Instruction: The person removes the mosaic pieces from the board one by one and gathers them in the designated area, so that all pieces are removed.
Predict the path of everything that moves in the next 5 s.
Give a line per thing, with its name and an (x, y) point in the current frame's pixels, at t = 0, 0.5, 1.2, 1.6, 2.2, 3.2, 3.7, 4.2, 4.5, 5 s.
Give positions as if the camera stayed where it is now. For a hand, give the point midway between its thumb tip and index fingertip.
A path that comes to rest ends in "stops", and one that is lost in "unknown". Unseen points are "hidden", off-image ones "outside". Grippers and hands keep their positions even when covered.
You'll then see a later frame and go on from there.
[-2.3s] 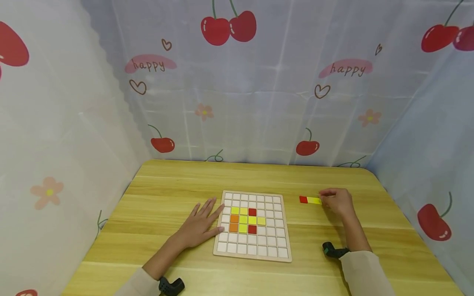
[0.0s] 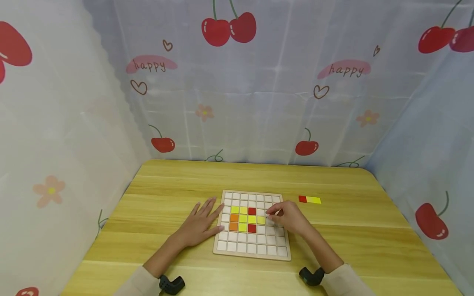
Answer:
pale yellow square tile: (261, 220) (261, 220) (260, 220) (261, 221) (261, 220) (271, 212) (278, 206) (283, 202) (285, 202) (292, 199)
right hand: (269, 216) (266, 220) (266, 221) (266, 220) (265, 218) (275, 209) (283, 203) (287, 200) (288, 199) (297, 195)

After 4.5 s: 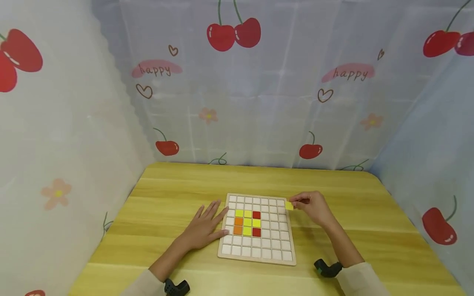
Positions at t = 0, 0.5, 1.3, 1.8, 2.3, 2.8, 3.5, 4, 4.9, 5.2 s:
pale yellow square tile: (289, 206) (296, 202) (306, 200) (316, 200) (325, 201) (330, 205) (330, 205) (329, 205) hidden hidden
right hand: (292, 203) (301, 198) (311, 196) (320, 196) (329, 198) (334, 201) (333, 202) (332, 202) (315, 197) (305, 199)

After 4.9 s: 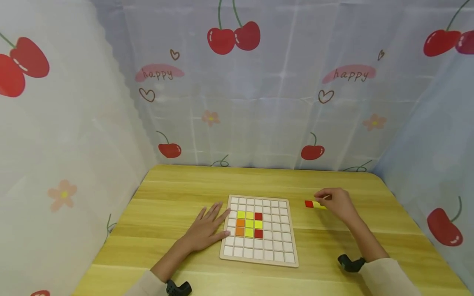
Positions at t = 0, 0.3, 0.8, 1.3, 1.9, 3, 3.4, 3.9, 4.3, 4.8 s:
red square tile: (258, 216) (258, 216) (258, 216) (258, 216) (258, 216) (258, 216) (258, 216) (258, 216) (259, 214) (269, 206)
right hand: (317, 198) (307, 199) (291, 204) (276, 210) (265, 213) (262, 214) (263, 214) (262, 214) (263, 213) (273, 204)

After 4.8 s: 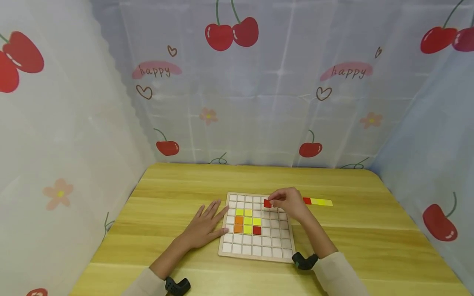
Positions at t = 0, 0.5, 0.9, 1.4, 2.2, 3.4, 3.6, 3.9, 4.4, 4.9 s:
red square tile: (267, 203) (280, 195) (289, 192) (297, 190) (312, 187) (332, 191) (333, 193) (337, 196) (339, 202) (337, 203)
right hand: (272, 202) (285, 193) (294, 189) (302, 187) (318, 184) (338, 188) (340, 191) (343, 194) (344, 200) (343, 201)

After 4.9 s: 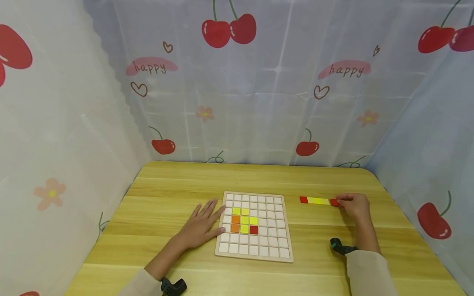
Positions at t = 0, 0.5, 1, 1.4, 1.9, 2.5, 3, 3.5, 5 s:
right hand: (340, 200) (338, 199) (338, 198) (328, 188) (306, 185) (285, 194) (268, 209) (257, 218) (257, 220)

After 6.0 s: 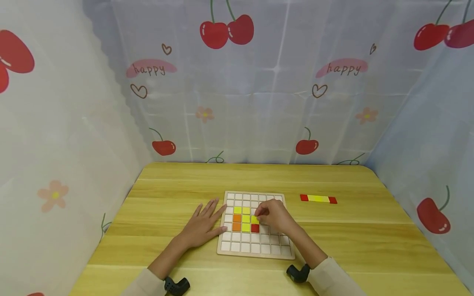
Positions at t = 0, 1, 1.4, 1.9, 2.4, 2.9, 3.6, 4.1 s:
bright yellow square tile: (255, 220) (261, 215) (266, 210) (276, 203) (288, 198) (297, 198) (306, 201) (306, 205)
right hand: (258, 218) (263, 212) (269, 208) (280, 201) (292, 195) (301, 194) (310, 199) (310, 202)

